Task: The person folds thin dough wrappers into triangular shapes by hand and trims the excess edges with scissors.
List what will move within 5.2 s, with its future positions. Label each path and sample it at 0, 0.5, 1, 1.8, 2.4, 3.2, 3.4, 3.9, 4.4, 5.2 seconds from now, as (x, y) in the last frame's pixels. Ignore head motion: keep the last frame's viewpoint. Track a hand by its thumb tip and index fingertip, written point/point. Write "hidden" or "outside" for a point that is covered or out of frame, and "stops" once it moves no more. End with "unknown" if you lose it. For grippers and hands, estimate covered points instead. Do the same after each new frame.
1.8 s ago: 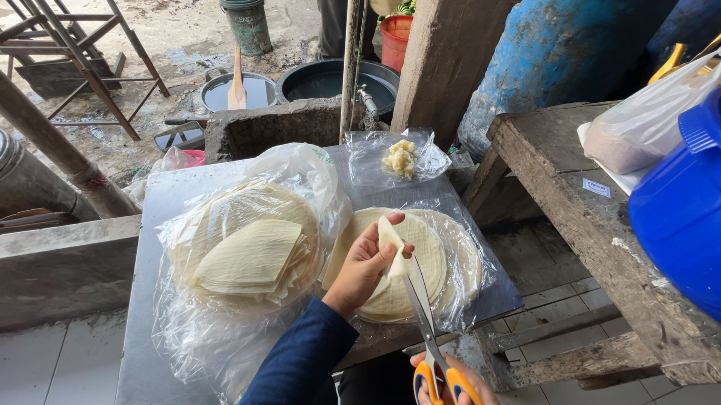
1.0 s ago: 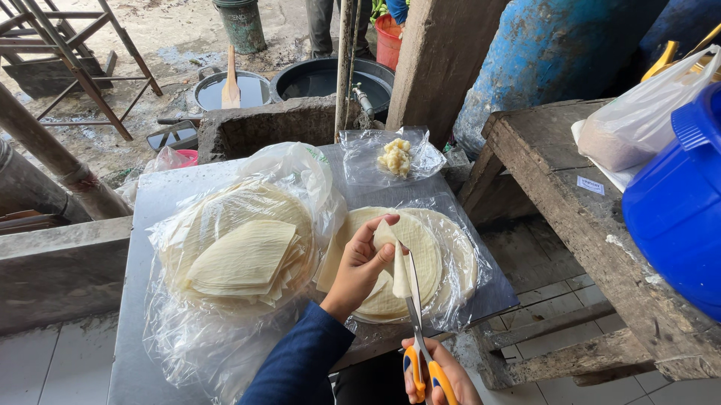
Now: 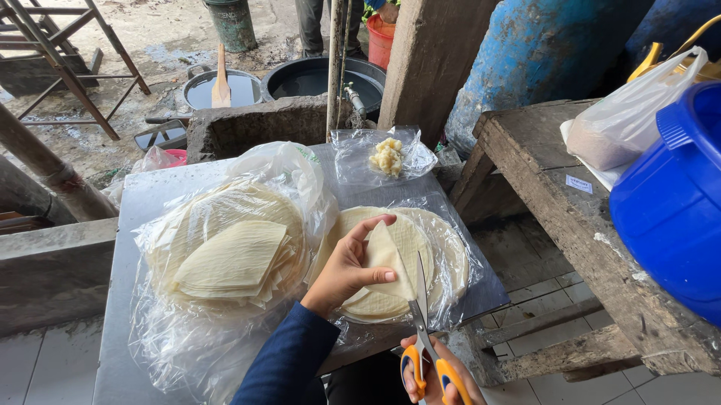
orange-handled scissors: (424, 336) (422, 337) (415, 337) (418, 326) (416, 319) (450, 319) (449, 321) (452, 314) (458, 322) (472, 333)
thin dough wrapper piece: (388, 259) (387, 254) (390, 254) (397, 275) (395, 266) (345, 285) (320, 277) stops
thin dough wrapper piece: (232, 259) (232, 259) (232, 259) (232, 259) (232, 259) (232, 259) (232, 259) (242, 246) (255, 257) (391, 286)
left hand: (396, 275)/(392, 220) (387, 258)/(391, 221) (384, 253)/(390, 216) (391, 269)/(399, 229) (390, 264)/(398, 228) (338, 254)/(334, 226) (320, 268)/(306, 222) (255, 286)/(249, 244) (241, 262)/(244, 233) (378, 251)/(378, 223)
right hand: (455, 381)/(403, 343) (443, 382)/(403, 343) (434, 384)/(398, 346) (440, 369)/(397, 325) (437, 364)/(393, 320) (445, 366)/(436, 320) (445, 371)/(437, 323) (449, 350)/(438, 317) (445, 321)/(431, 324) (466, 363)/(462, 335)

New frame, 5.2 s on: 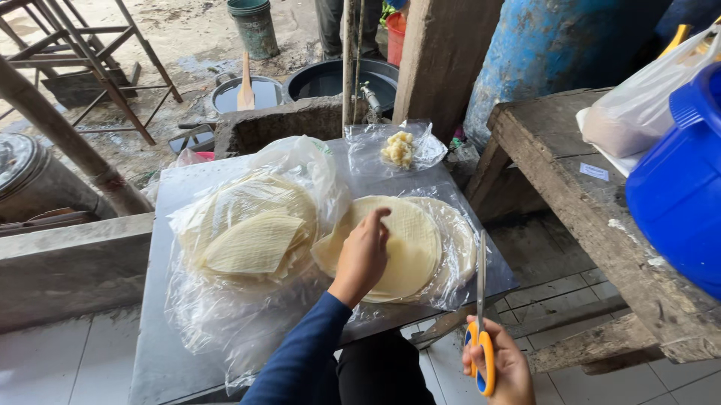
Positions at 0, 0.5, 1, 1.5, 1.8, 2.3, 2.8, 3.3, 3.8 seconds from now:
orange-handled scissors: (480, 317) (477, 321) (481, 327) (480, 328) (480, 327) (481, 330) (483, 330) (480, 338) (494, 319)
thin dough wrapper piece: (399, 266) (404, 270) (413, 268) (414, 267) (410, 268) (414, 271) (416, 273) (407, 245) (423, 276)
left hand: (387, 233)/(388, 206) (382, 271)/(383, 224) (424, 241)/(417, 219) (418, 250)/(425, 230) (419, 244)/(428, 227) (421, 256)/(429, 235) (419, 254)/(432, 253) (404, 224)/(414, 220) (399, 267)/(407, 257)
right hand: (472, 345)/(470, 320) (468, 350)/(469, 325) (473, 355)/(473, 331) (473, 358)/(472, 335) (474, 358)/(472, 336) (472, 361)/(474, 340) (477, 359)/(475, 340) (485, 382)/(463, 347) (451, 337)/(484, 309)

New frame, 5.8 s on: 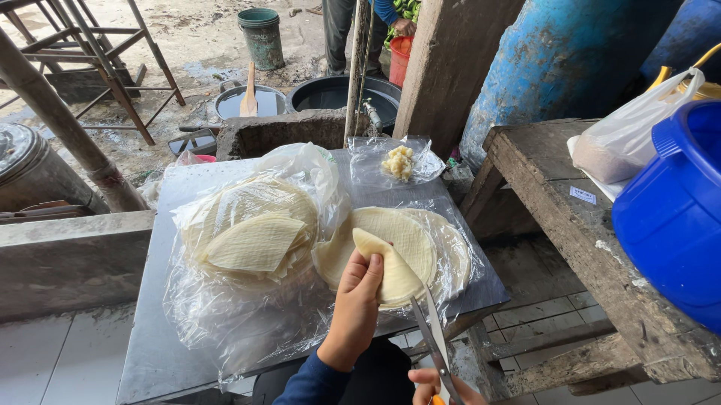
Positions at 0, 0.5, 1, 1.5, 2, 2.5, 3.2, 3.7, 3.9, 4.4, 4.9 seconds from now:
orange-handled scissors: (443, 371) (443, 369) (436, 367) (437, 362) (427, 344) (432, 350) (437, 344) (433, 346) (434, 348) (436, 349) (459, 335)
thin dough wrapper piece: (389, 268) (409, 287) (406, 286) (411, 292) (414, 269) (416, 273) (416, 292) (414, 296) (414, 298) (411, 303) (381, 248)
left hand: (374, 256)/(387, 243) (412, 308)/(422, 253) (404, 285)/(425, 263) (412, 308)/(430, 268) (409, 251)/(423, 250) (412, 252)/(422, 257) (416, 271)/(424, 271) (414, 275)/(421, 277) (414, 276)/(420, 279) (412, 281)/(421, 276) (375, 236)/(376, 228)
right hand: outside/(416, 374) (433, 401)/(415, 363) (410, 397)/(406, 358) (416, 394)/(405, 357) (420, 355)/(404, 336) (408, 385)/(404, 345) (446, 389)/(408, 344) (427, 389)/(407, 350) (422, 386)/(409, 352) (441, 388)/(409, 354) (454, 361)/(430, 334)

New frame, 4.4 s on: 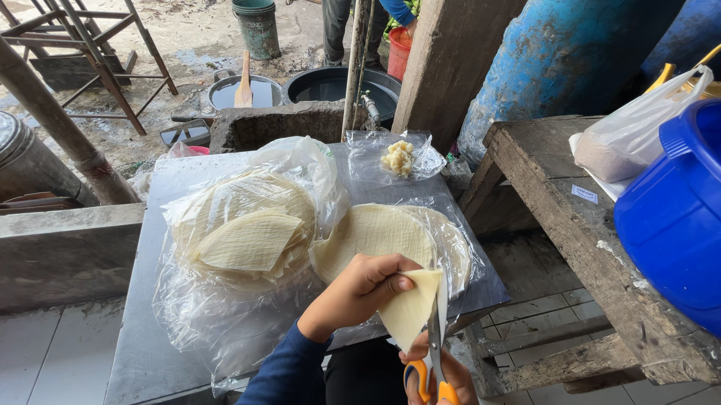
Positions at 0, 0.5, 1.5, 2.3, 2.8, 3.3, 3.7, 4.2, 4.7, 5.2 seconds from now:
orange-handled scissors: (435, 351) (459, 337) (459, 339) (458, 331) (454, 324) (412, 253) (401, 243) stops
thin dough wrapper piece: (411, 306) (381, 247) (350, 265) (342, 251) stops
thin dough wrapper piece: (249, 241) (249, 241) (249, 241) (264, 230) (258, 225) (259, 225) (252, 223) (249, 219) (248, 208) (310, 265)
left hand: (413, 283)/(422, 278) (374, 235)/(375, 227) (333, 241)/(336, 239) (278, 230)/(258, 205) (249, 227)/(241, 198) (248, 225)/(246, 199) (249, 230)/(243, 202) (253, 239)/(238, 204) (255, 226)/(257, 201) (289, 262)/(317, 253)
right hand: (440, 390)/(407, 355) (454, 363)/(429, 335) (458, 373)/(437, 335) (451, 363)/(439, 337) (444, 347)/(437, 321) (414, 271)/(426, 256) (324, 241)/(328, 228) (280, 234)/(293, 220) (266, 220)/(270, 209) (334, 251)/(329, 244)

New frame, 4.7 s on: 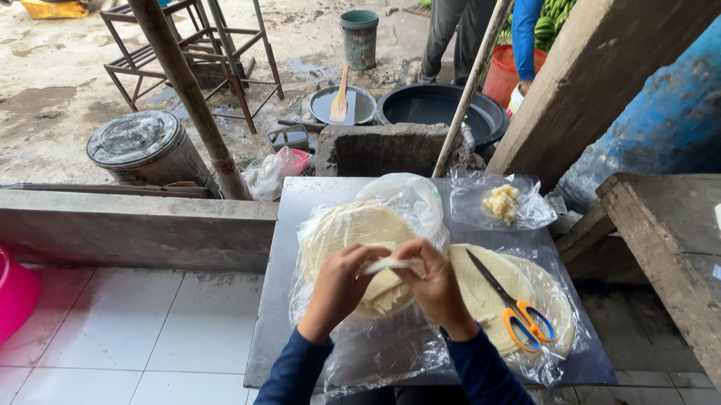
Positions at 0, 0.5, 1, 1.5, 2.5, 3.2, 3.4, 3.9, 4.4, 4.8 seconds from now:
thin dough wrapper piece: (391, 264) (428, 318) (446, 331) (447, 337) (457, 343) (454, 346) (466, 364) (457, 349) (452, 342) (456, 348)
left hand: (379, 269)/(383, 246) (401, 305)/(425, 298) (400, 321)/(447, 312) (398, 332)/(464, 323) (440, 344)/(452, 325) (454, 357)/(448, 326) (441, 368)/(457, 346) (425, 333)/(444, 323) (437, 337)/(444, 328) (451, 352)/(457, 343)
right hand: (390, 266)/(396, 257) (445, 303)/(439, 293) (466, 307)/(472, 302) (457, 313)/(459, 308) (477, 315)/(481, 300) (483, 339)/(477, 327) (488, 340)/(481, 334) (494, 334)/(488, 332) (491, 338)/(485, 336) (489, 341)/(482, 334)

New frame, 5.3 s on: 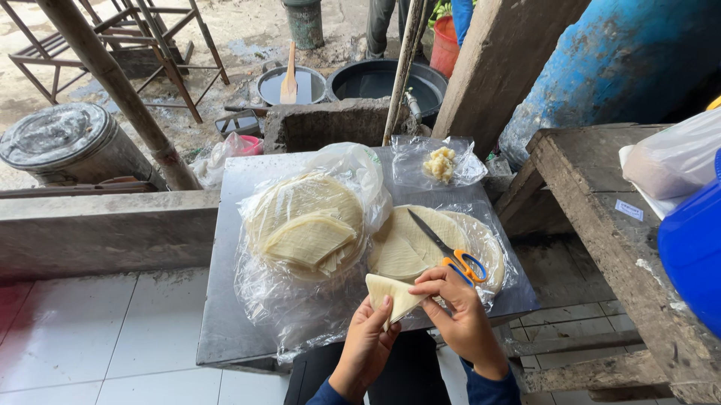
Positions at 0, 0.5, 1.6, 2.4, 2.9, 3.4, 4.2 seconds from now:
orange-handled scissors: (448, 252) (448, 252) (457, 238) (443, 354) stops
thin dough wrapper piece: (393, 297) (371, 307) (359, 286) (346, 260) (367, 275) (387, 287) (389, 282)
left hand: (385, 297)/(392, 290) (363, 305)/(368, 299) (351, 288)/(362, 284) (338, 261)/(346, 247) (357, 271)/(366, 257) (377, 286)/(388, 269) (382, 279)/(394, 262)
right hand: (422, 300)/(413, 290) (460, 288)/(503, 240) (461, 248)/(464, 235) (457, 380)/(432, 362) (472, 383)/(431, 364) (469, 388)/(429, 365) outside/(429, 357)

